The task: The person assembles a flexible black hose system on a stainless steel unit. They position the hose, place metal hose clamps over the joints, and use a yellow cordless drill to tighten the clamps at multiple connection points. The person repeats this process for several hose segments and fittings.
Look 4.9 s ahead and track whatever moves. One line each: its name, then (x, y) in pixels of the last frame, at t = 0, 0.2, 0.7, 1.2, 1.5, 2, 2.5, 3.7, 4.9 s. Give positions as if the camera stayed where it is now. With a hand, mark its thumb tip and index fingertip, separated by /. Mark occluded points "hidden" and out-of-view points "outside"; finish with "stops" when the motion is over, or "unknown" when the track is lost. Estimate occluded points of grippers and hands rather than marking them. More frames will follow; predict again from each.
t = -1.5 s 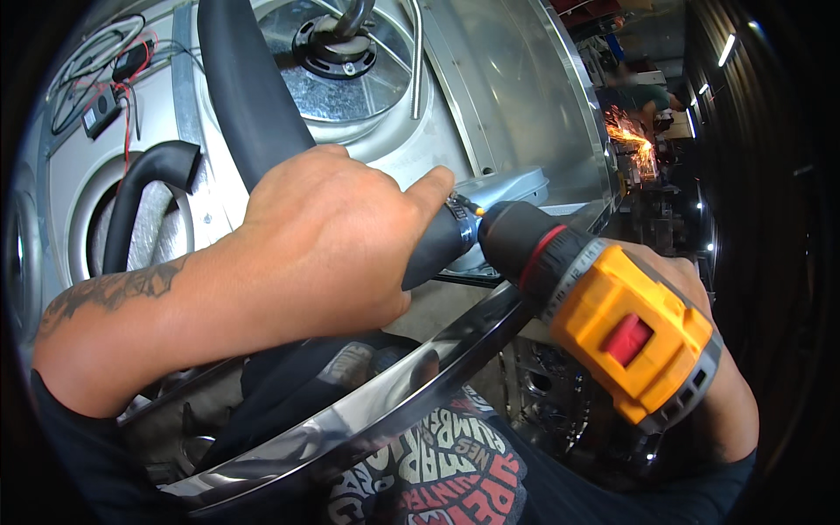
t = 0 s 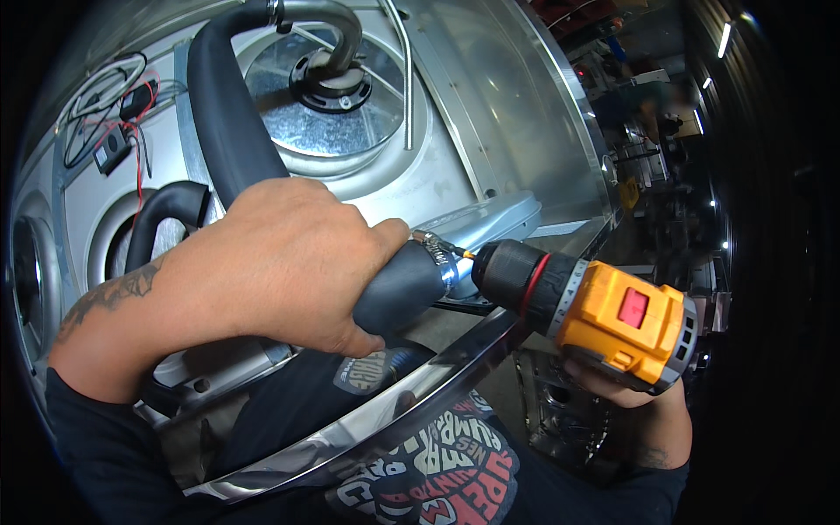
yellow cordless drill: (610, 318) (624, 317) (622, 315) (626, 312) (617, 313) (621, 313) hidden hidden (646, 321)
left hand: (356, 335)/(370, 248) (360, 339)/(372, 254) (358, 333)/(375, 257) (359, 328)/(374, 259) (356, 329)/(364, 261) (354, 329)/(361, 260) (354, 326)/(373, 257) (357, 328)/(359, 266) (325, 336)/(334, 249)
right hand: (574, 379)/(565, 338) (595, 374)/(576, 314) (585, 374)/(574, 307) (595, 310)/(581, 255) (606, 288)/(583, 237) (609, 297)/(585, 238) unknown

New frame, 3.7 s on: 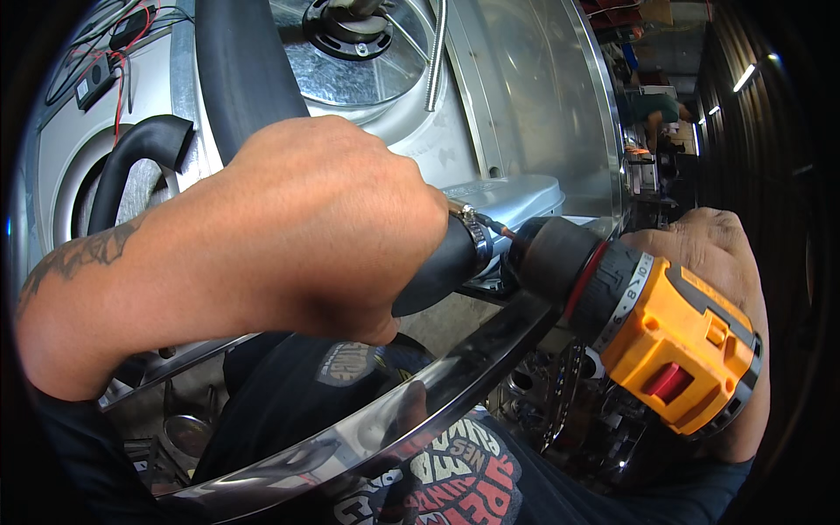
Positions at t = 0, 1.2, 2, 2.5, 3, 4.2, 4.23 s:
yellow cordless drill: hidden (634, 326) (496, 200) (491, 185) (491, 185) hidden hidden
metal hose clamp: hidden hidden (528, 154) (511, 145) hidden hidden hidden
left hand: (359, 308)/(367, 233) (316, 313)/(339, 209) (218, 260)/(197, 191) (303, 270)/(213, 221) (277, 274)/(186, 199) (409, 279)/(347, 214) (406, 313)/(336, 258)

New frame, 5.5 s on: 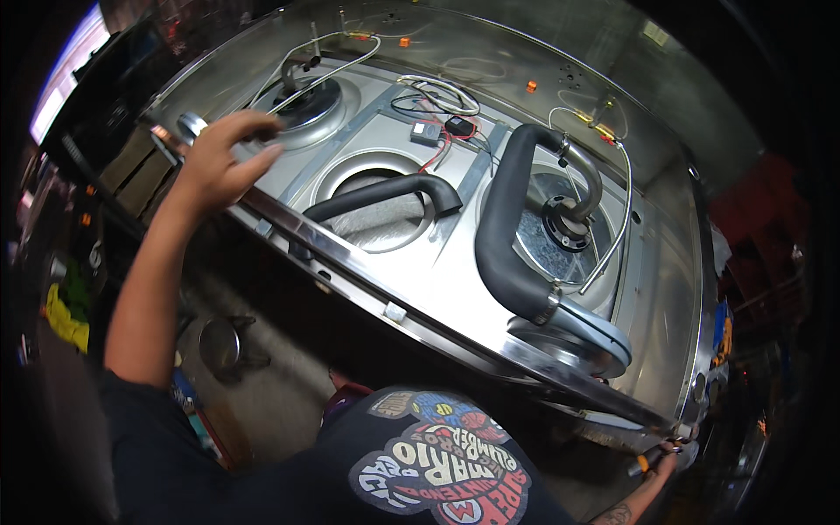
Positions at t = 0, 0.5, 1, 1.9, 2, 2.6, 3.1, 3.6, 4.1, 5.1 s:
yellow cordless drill: (652, 459) hidden (474, 439) (297, 176) (295, 180) (289, 172) (279, 158) stops
curved black rubber hose: (367, 196) (375, 210) (390, 221) (280, 54) (271, 60) (266, 98) (290, 97) (268, 116) (294, 154) (254, 75)
metal hose clamp: hidden hidden hidden hidden hidden hidden (308, 102) (284, 65) (280, 74) (233, 18)
metal hose clamp: hidden hidden hidden hidden hidden hidden (332, 130) (312, 156) stops
left hand: (274, 158)/(276, 132) (382, 215)/(386, 194) (383, 223)/(398, 202) (263, 1)/outside (259, 7)/(262, 4) (263, 61)/(270, 59) (281, 77)/(286, 78) (281, 82)/(302, 77) (297, 107)/(285, 130) (253, 84)/(275, 69)

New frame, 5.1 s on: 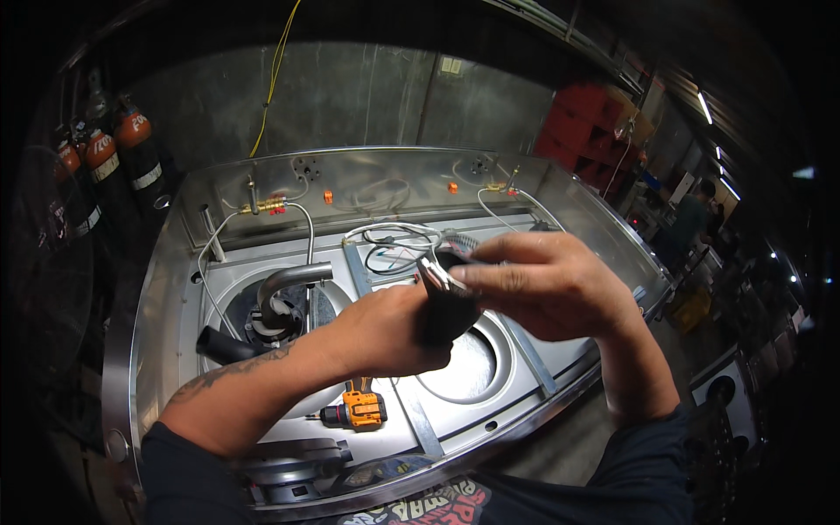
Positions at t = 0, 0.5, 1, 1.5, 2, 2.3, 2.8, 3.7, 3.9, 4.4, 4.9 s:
yellow cordless drill: (360, 407) (360, 407) (360, 407) (360, 407) (360, 407) (360, 407) (360, 407) (363, 408) (364, 414) (384, 379) (603, 287)
curved black rubber hose: (335, 344) (278, 338) (283, 367) (390, 310) (354, 338) (354, 346) (360, 374) (356, 354) (352, 353) (315, 337) (295, 382)
metal hose clamp: (444, 273) (467, 323) (540, 304) (490, 285) (493, 258) (421, 271) (379, 283) (327, 297) (325, 296) (255, 235) (225, 233)
left hand: (442, 352)/(442, 317) (410, 369)/(413, 319) (417, 345)/(409, 302) (410, 252)/(388, 198) (413, 272)/(404, 236) (406, 268)/(394, 253) (376, 303)/(358, 218) (312, 343)/(321, 288) (322, 341)/(321, 284) (270, 296)/(246, 199) (277, 339)/(172, 171)
right hand: (479, 307)/(452, 275) (490, 351)/(465, 278) (529, 279)/(533, 277) (497, 260)/(494, 277) (516, 229)/(478, 254) (441, 247)/(421, 259) (336, 305)/(368, 212) (382, 373)/(361, 373) (377, 393)/(352, 388) (423, 368)/(410, 362) (516, 364)/(511, 277)

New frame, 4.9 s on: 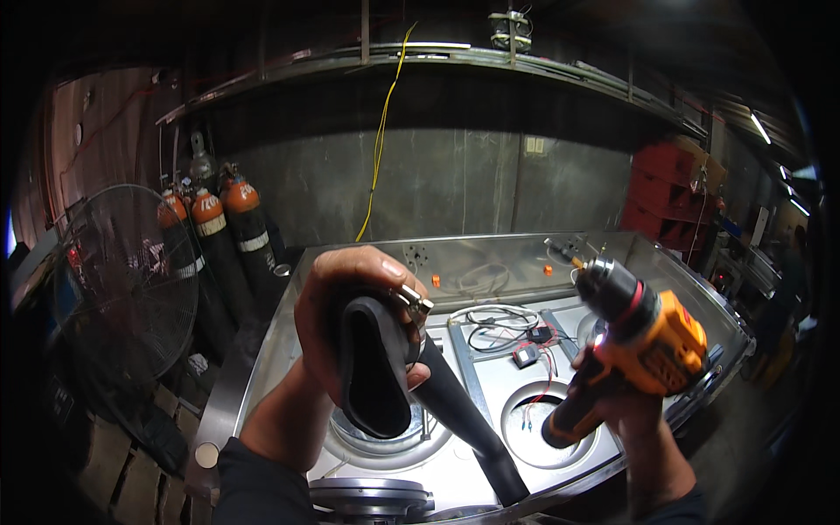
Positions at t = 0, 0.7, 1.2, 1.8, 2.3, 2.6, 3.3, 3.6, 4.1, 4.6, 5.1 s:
yellow cordless drill: (650, 344) (601, 422) (591, 426) (601, 323) (506, 449) (476, 478) (473, 470) stops
curved black rubber hose: (449, 400) (432, 405) (438, 411) (388, 355) (436, 391) (427, 422) (519, 369) (508, 397) stops
metal hose clamp: (413, 312) (388, 328) (401, 333) (321, 205) (388, 289) (418, 292) (479, 296) (470, 330) (465, 342) (461, 344) (455, 351)
left hand: (433, 379)/(384, 274) (419, 396)/(355, 289) (419, 394)/(375, 293) (330, 248)/(317, 190) (386, 293)/(385, 277) (387, 318)/(395, 300) (461, 304)/(468, 282) (454, 352)/(462, 322) (447, 354)/(449, 334) (445, 355)/(445, 340) (442, 367)/(440, 335)
right hand: (591, 414)/(590, 346) (505, 480)/(500, 415) (505, 473)/(496, 419) (574, 384)/(566, 342) (516, 446)/(492, 443) (481, 468)/(468, 466) (495, 379)/(514, 343) (492, 405)/(508, 371) (495, 410)/(503, 378) (497, 407)/(502, 378) (500, 407)/(496, 397)

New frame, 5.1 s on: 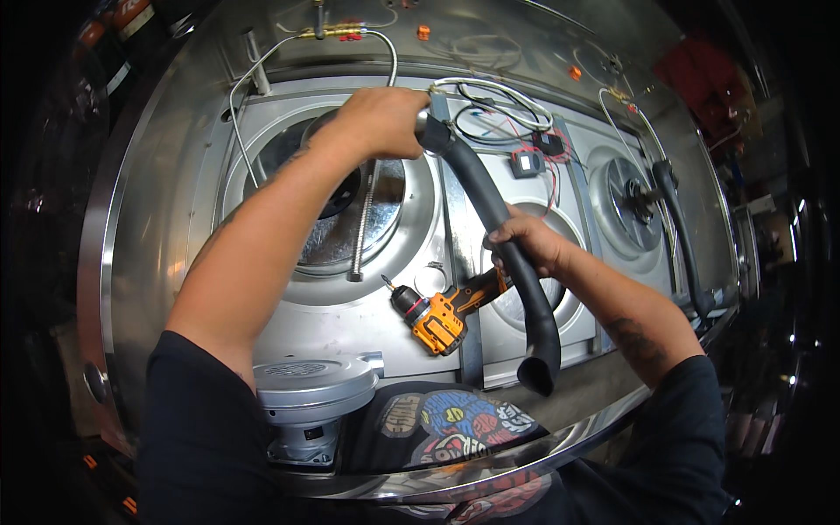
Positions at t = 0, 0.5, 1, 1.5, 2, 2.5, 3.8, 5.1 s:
curved black rubber hose: (505, 236) (516, 252) (512, 233) (506, 232) (497, 236) (474, 230) (462, 237) (466, 240)
metal hose clamp: (440, 134) (435, 138) (457, 131) (450, 121) (411, 115) hidden (416, 116) (428, 117)
left hand: (417, 155)/(419, 105) (414, 144)/(409, 98) (429, 148)/(417, 109) (444, 112)/(440, 76) (427, 139)/(424, 96) (433, 136)/(439, 100) (418, 137)/(437, 93) (423, 141)/(424, 100)
right hand: (492, 238)/(484, 217) (494, 230)/(485, 221) (500, 239)/(491, 207) (485, 240)/(500, 190) (474, 238)/(498, 192) (447, 240)/(480, 199) (437, 250)/(472, 205) (442, 137)/(444, 116)

